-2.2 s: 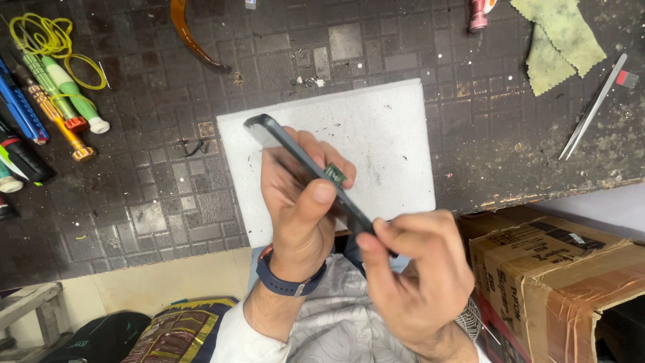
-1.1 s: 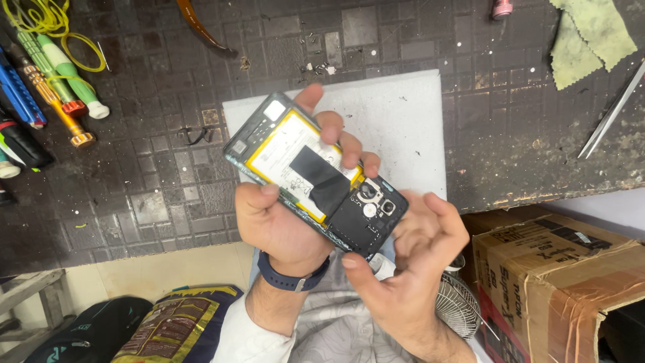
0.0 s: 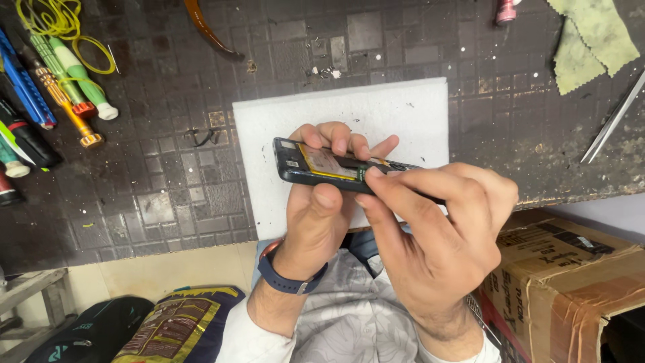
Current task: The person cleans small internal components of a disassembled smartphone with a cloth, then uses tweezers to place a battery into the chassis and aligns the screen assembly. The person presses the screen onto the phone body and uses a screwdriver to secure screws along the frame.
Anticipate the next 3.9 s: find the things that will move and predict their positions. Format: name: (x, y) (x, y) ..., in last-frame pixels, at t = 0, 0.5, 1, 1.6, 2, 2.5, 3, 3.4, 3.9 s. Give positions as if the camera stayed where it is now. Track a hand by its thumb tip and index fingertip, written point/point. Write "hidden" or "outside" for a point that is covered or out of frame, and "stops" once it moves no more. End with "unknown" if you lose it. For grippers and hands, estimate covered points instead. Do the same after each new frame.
opened smartphone with exposed battery: (355, 169) (383, 170) (371, 175) (371, 177) (388, 178) (390, 190) (391, 184) (388, 180) (383, 180)
white foam pad: (344, 158) (344, 158) (344, 158) (344, 158) (344, 158) (344, 158) (368, 181) stops
left hand: (326, 194)/(326, 143) (332, 217)/(323, 113) (354, 194)/(343, 169) (359, 190)/(346, 181) (374, 198)/(363, 178) (339, 208)/(308, 170) (282, 189)/(287, 156) (280, 188)/(291, 161) (308, 190)/(294, 166)
right hand: (357, 191)/(378, 180) (379, 196)/(407, 187) (377, 193)/(392, 170) (380, 193)/(394, 179) (399, 192)/(424, 176) (401, 208)/(420, 211) (407, 203)/(414, 225) (399, 206)/(407, 214) (572, 152)/(609, 143)

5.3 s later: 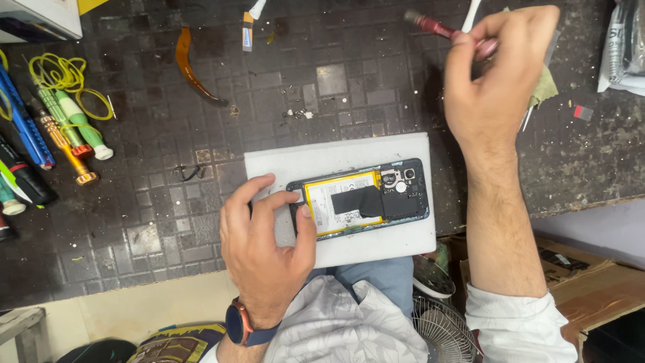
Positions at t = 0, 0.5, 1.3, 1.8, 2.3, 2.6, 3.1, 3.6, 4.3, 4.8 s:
opened smartphone with exposed battery: (358, 199) (358, 199) (358, 199) (358, 199) (358, 199) (358, 199) (358, 199) (365, 187) (362, 162) (361, 165)
pink precision screwdriver: (450, 33) (435, 55) (395, 60) (394, 70) (410, 67) (422, 52) (402, 49) (380, 47) (383, 54) (383, 54)
left hand: (302, 212)/(290, 200) (287, 209)/(274, 196) (306, 69)/(301, 62) (315, 69)/(307, 64) (338, 97)/(332, 88) (347, 110)/(341, 99) (364, 216)/(363, 145) (340, 226)/(331, 175) (324, 182)/(312, 159) (325, 185)/(313, 161)
right hand: (471, 41)/(479, 45) (452, 52)/(466, 42) (415, 56)/(428, 51) (423, 62)/(427, 56) (424, 55)/(451, 8) (434, 41)/(449, 27) (402, 65)/(419, 59) (398, 70)/(407, 62) (423, 58)/(432, 60) (392, 174)/(395, 144)

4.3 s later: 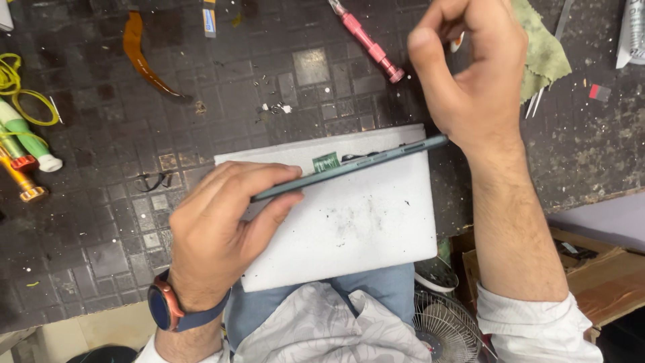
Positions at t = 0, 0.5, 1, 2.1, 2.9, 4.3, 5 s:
opened smartphone with exposed battery: (345, 169) (344, 173) (351, 175) (346, 169) (346, 174) (360, 201) (358, 239)
left hand: (302, 196)/(284, 172) (302, 200)/(284, 175) (307, 202)/(289, 178) (303, 196)/(284, 175) (301, 197)/(282, 175) (297, 209)/(296, 204) (314, 238)/(307, 219)
right hand: (414, 38)/(424, 39) (381, 181)/(382, 147) (385, 180)/(388, 156) (391, 168)/(399, 142) (418, 161)/(429, 132) (572, 87)/(544, 86) (534, 97)/(521, 81)

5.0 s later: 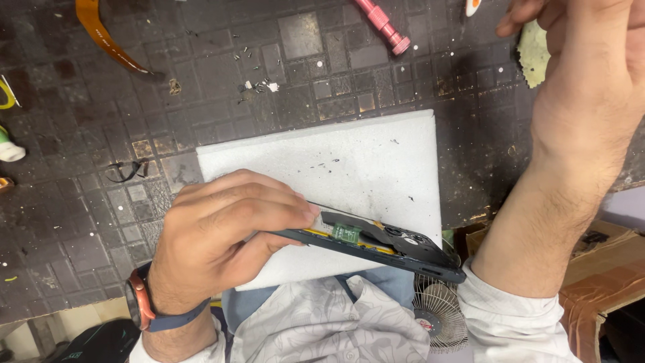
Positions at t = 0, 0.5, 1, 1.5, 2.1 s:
left hand: (307, 239)/(299, 219) (312, 240)/(304, 216) (311, 232)/(305, 209) stops
right hand: (580, 73)/(563, 53) (467, 249)/(514, 201) (396, 253)/(440, 240) (411, 258)/(439, 236) (431, 250)/(430, 233)

